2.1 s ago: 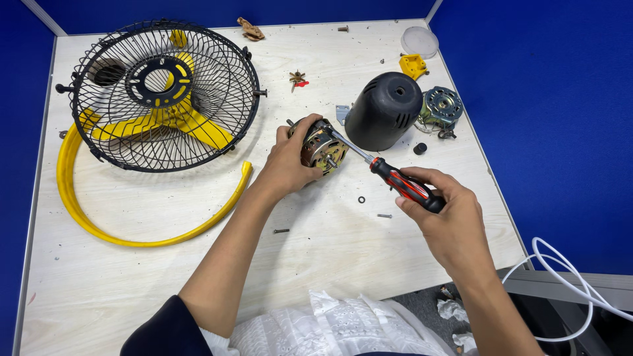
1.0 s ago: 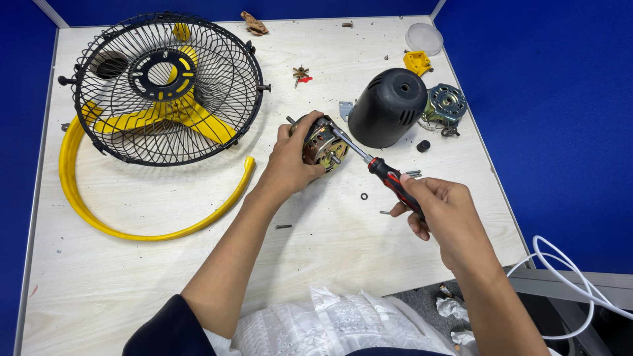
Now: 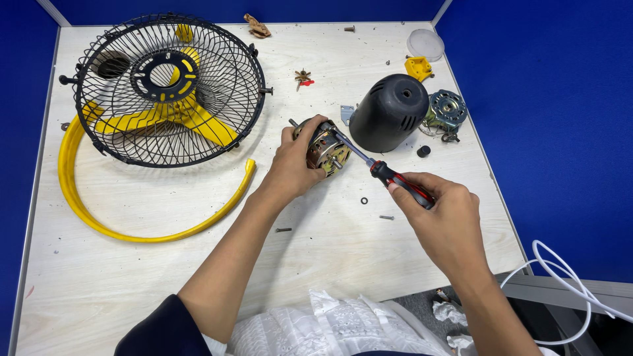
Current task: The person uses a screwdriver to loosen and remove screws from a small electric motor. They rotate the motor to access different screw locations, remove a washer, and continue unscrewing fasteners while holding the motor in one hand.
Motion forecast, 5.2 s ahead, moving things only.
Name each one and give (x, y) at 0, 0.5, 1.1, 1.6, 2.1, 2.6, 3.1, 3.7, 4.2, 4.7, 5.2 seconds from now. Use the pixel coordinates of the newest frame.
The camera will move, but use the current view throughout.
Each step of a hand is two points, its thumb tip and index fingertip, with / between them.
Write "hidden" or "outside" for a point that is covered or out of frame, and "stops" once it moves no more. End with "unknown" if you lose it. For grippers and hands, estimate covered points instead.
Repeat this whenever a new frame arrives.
right hand: (394, 190)/(399, 186) (410, 178)/(399, 194) (391, 187)/(403, 178) (404, 173)/(397, 193) (392, 193)/(403, 173) (395, 177)/(391, 179) (392, 181)/(388, 185) (395, 178)/(388, 184) (391, 195)/(399, 189) (397, 190)/(407, 189) (404, 177)/(393, 191)

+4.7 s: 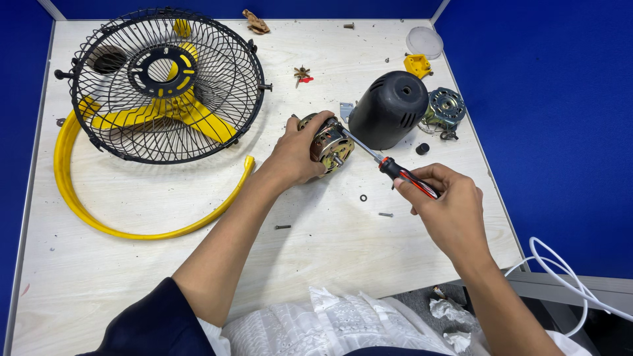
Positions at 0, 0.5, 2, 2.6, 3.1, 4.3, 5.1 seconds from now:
red and black screwdriver: (392, 169) (384, 176) (375, 180) (359, 185) (359, 184) (362, 185) (369, 178)
small metal electric motor: (329, 143) (324, 145) (314, 139) stops
left hand: (322, 178)/(331, 115) (318, 180)/(328, 117) (328, 149)/(309, 112) (327, 147)/(309, 118) (327, 147)/(309, 117) (325, 150)/(312, 119) (330, 153)/(318, 119)
right hand: (396, 187)/(406, 186) (403, 174)/(391, 188) (377, 203)/(386, 196) (364, 198)/(359, 198) (363, 194)/(355, 200) (374, 182)/(360, 201) (366, 200)/(384, 194)

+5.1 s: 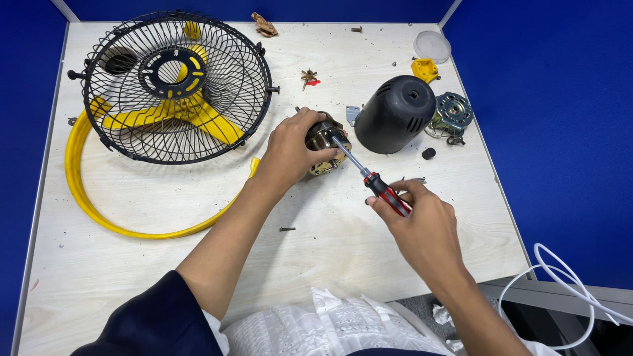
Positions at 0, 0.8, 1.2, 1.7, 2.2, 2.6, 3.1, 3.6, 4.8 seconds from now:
right hand: (372, 204)/(390, 199) (380, 217)/(394, 197) (394, 200)/(381, 221) (376, 222)/(393, 205) (386, 213)/(399, 198) (405, 197)/(387, 223) (389, 204)/(389, 221) (396, 198)/(375, 220) (375, 199)/(368, 206)

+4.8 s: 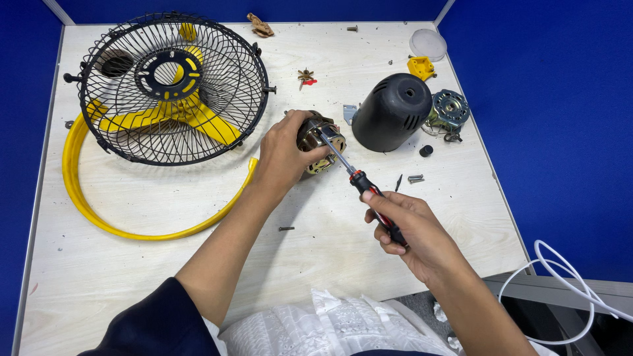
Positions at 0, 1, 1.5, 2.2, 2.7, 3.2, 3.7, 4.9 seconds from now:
red and black screwdriver: (363, 185) (362, 185) (365, 184) (368, 186) (376, 180) (390, 179) (362, 183) (357, 185)
left hand: (332, 152)/(315, 120) (331, 152)/(314, 115) (334, 156)/(318, 118) (334, 153)/(321, 112) (332, 160)/(300, 94) (324, 152)/(292, 109) (326, 155)/(305, 109) (323, 151)/(308, 119)
right hand: (372, 198)/(366, 206) (381, 185)/(362, 202) (365, 207)/(376, 210) (370, 189)/(367, 211) (382, 180)/(370, 198) (390, 185)/(384, 204) (365, 197)/(367, 199) (361, 199)/(363, 197)

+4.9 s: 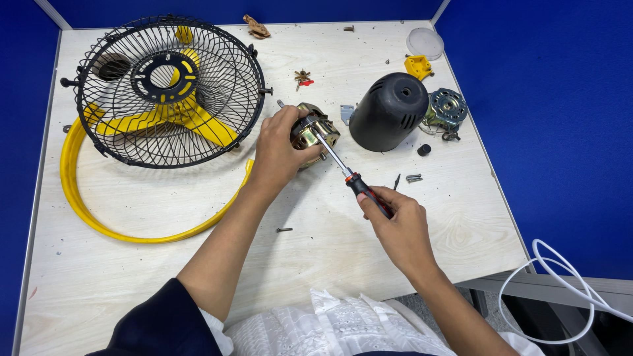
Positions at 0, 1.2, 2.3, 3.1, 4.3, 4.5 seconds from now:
left hand: (321, 151)/(307, 119) (325, 156)/(314, 120) (326, 159)/(312, 118) (322, 155)/(309, 119) (320, 153)/(306, 119) (325, 158)/(297, 93)
right hand: (360, 198)/(362, 196) (355, 200)/(360, 211) (353, 206)/(368, 213) (371, 186)/(353, 206) (367, 176)/(354, 198) (368, 174)/(355, 195)

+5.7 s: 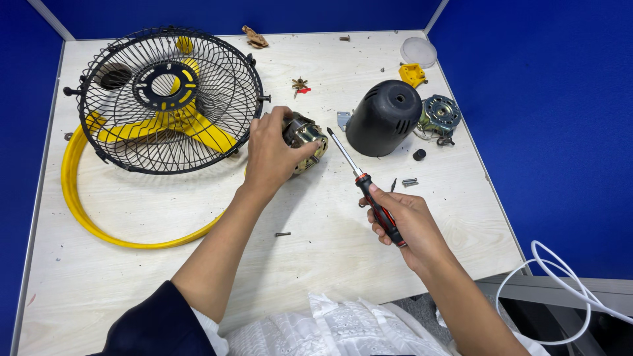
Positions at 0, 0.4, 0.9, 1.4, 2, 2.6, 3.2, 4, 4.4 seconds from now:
red and black screwdriver: (367, 187) (365, 189) (356, 189) (357, 188) (357, 184) (359, 187) (362, 198) (355, 155) (355, 155)
left hand: (317, 148)/(290, 118) (308, 131)/(286, 111) (308, 137)/(284, 109) (314, 144)/(289, 113) (316, 146)/(291, 114) (314, 145)/(290, 112) (316, 156)/(293, 115) (324, 172)/(304, 125) (325, 173)/(304, 126)
right hand: (372, 187)/(362, 207) (370, 192)/(361, 210) (361, 192)/(352, 210) (362, 192)/(354, 209) (357, 208)/(371, 201) (377, 192)/(365, 208) (361, 225)/(375, 212) (329, 152)/(327, 162) (327, 153)/(334, 161)

